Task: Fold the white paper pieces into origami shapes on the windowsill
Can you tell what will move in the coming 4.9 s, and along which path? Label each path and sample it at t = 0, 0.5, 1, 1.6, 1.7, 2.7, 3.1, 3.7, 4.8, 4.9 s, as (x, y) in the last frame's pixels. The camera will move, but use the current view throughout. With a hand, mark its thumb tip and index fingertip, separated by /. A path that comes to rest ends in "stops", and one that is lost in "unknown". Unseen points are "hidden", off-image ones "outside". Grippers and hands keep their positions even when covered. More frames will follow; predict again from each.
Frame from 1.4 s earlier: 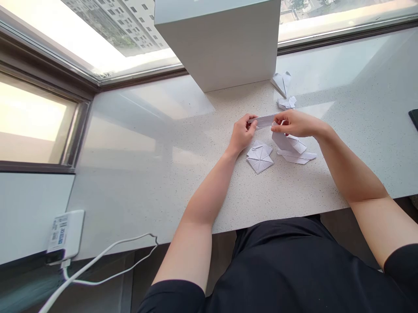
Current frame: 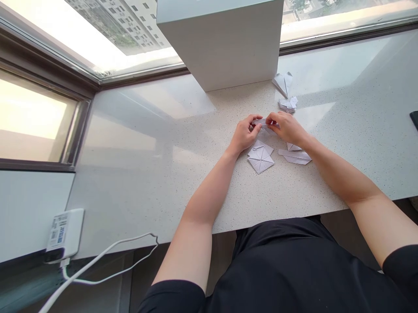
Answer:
white origami paper boat stack: (263, 123) (266, 123) (271, 122) (268, 123) (266, 124) (263, 125) (262, 125) (269, 120) stops
white origami paper boat: (296, 157) (296, 157) (295, 160) (292, 142) (288, 131) (275, 123) hidden hidden hidden hidden
right hand: (268, 125)/(264, 126) (268, 124)/(263, 122) (284, 158)/(277, 151) (271, 140)/(277, 139) (269, 131)/(274, 131) (265, 123)/(260, 126) (263, 125)/(255, 125) (276, 119)/(277, 108) (278, 117)/(272, 117) (279, 119)/(272, 119)

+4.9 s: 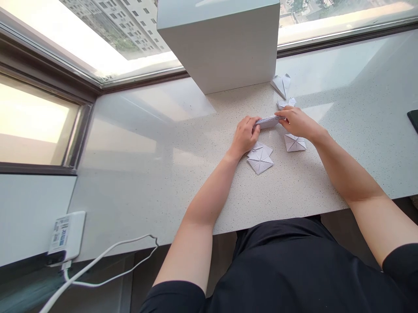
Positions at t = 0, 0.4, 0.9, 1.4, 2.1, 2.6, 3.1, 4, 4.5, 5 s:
white origami paper boat stack: (268, 122) (267, 122) (265, 123) (266, 122) (310, 78) (313, 79) stops
white folded paper square: (295, 143) (295, 143) (295, 143) (295, 143) (295, 143) (295, 143) (295, 143) (284, 137) (257, 121) (258, 121)
left hand: (261, 124)/(262, 121) (257, 126)/(262, 121) (256, 128)/(262, 120) (256, 126)/(262, 122) (259, 119)/(257, 114) (259, 118)/(258, 118) (258, 118)/(258, 119) (262, 121)/(262, 123) (254, 114)/(252, 125) (252, 115)/(252, 125)
right hand: (278, 120)/(271, 120) (279, 122)/(271, 119) (277, 125)/(268, 116) (277, 122)/(269, 119) (324, 74)/(323, 75) (327, 76)/(326, 78) (337, 82)/(336, 73) (280, 136)/(287, 133) (263, 134)/(263, 129) (265, 162)/(264, 152)

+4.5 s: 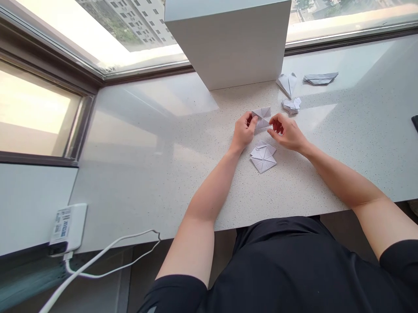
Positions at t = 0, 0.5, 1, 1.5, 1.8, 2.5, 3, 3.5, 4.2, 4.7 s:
white folded paper square: (263, 160) (264, 159) (271, 122) (264, 119) (264, 119) (263, 119) hidden hidden hidden hidden
white folded paper square with flaps: (263, 150) (263, 150) (263, 150) (263, 150) (263, 153) (274, 112) (265, 117) (265, 118) hidden hidden
left hand: (259, 113)/(256, 123) (257, 113)/(256, 123) (260, 116)/(263, 120) (259, 116)/(258, 119) (258, 114)/(257, 119) (258, 113)/(258, 117) (256, 113)/(259, 116) (256, 113)/(258, 116) (265, 120)/(263, 122) (263, 124)/(262, 126)
right hand: (266, 133)/(267, 128) (267, 161)/(267, 151) (272, 120)/(278, 115) (267, 130)/(271, 127) (262, 151)/(260, 142) (276, 113)/(278, 114) (274, 124)/(272, 125) (274, 128)/(267, 124) (271, 121)/(277, 119) (274, 122)/(277, 122)

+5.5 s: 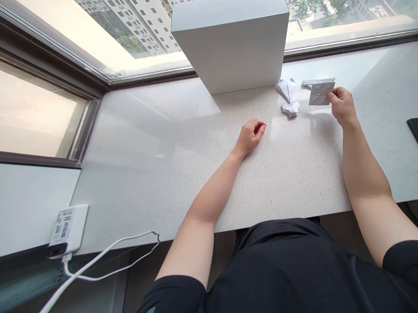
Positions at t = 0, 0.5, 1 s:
white folded paper square: (321, 93) (322, 101) (322, 102)
right hand: (325, 95)/(326, 96) (328, 103)/(329, 104) (328, 103)/(330, 97)

